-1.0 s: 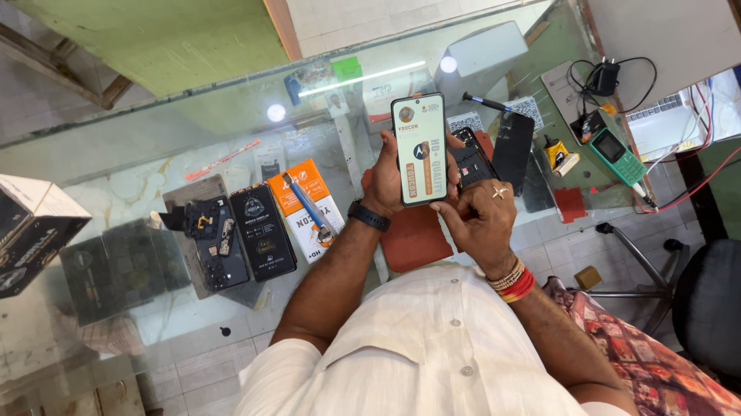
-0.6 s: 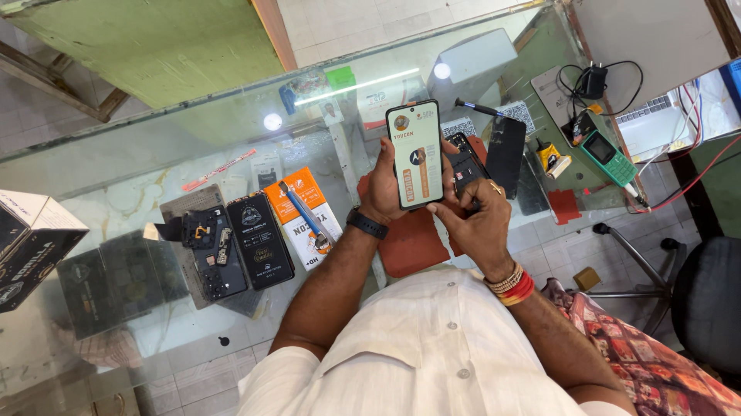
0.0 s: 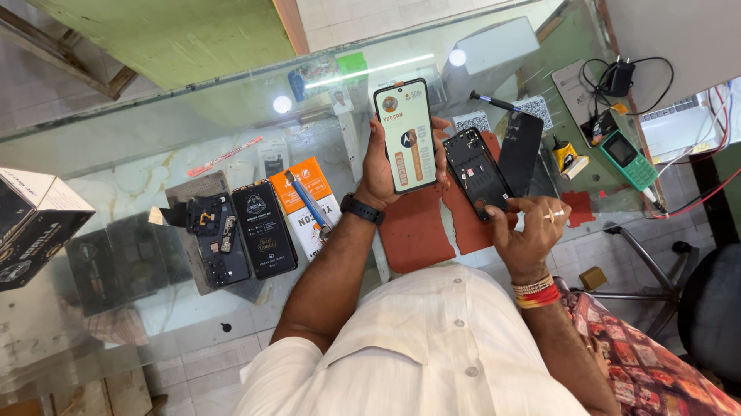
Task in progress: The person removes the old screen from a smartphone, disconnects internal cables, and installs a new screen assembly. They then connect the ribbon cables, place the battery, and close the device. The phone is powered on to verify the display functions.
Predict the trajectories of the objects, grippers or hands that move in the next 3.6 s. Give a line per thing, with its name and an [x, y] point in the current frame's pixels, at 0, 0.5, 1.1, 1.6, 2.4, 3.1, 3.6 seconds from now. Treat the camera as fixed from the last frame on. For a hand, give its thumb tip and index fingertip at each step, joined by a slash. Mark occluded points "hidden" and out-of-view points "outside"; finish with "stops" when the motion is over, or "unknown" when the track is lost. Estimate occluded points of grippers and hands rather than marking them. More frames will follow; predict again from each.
new phone screen assembly with printed protective film: [409, 136] [416, 134] [413, 133] [411, 127] [444, 132] [481, 130] [432, 121]
left hand: [366, 121]/[444, 125] [372, 118]/[452, 121] [368, 117]/[450, 121] [368, 111]/[449, 115] [400, 104]/[483, 111] [439, 105]/[517, 107] [392, 89]/[476, 95]
right hand: [488, 202]/[510, 205] [492, 201]/[508, 208] [491, 199]/[504, 207] [489, 193]/[499, 200] [544, 201]/[550, 210] [556, 213]/[568, 223] [508, 198]/[516, 204]

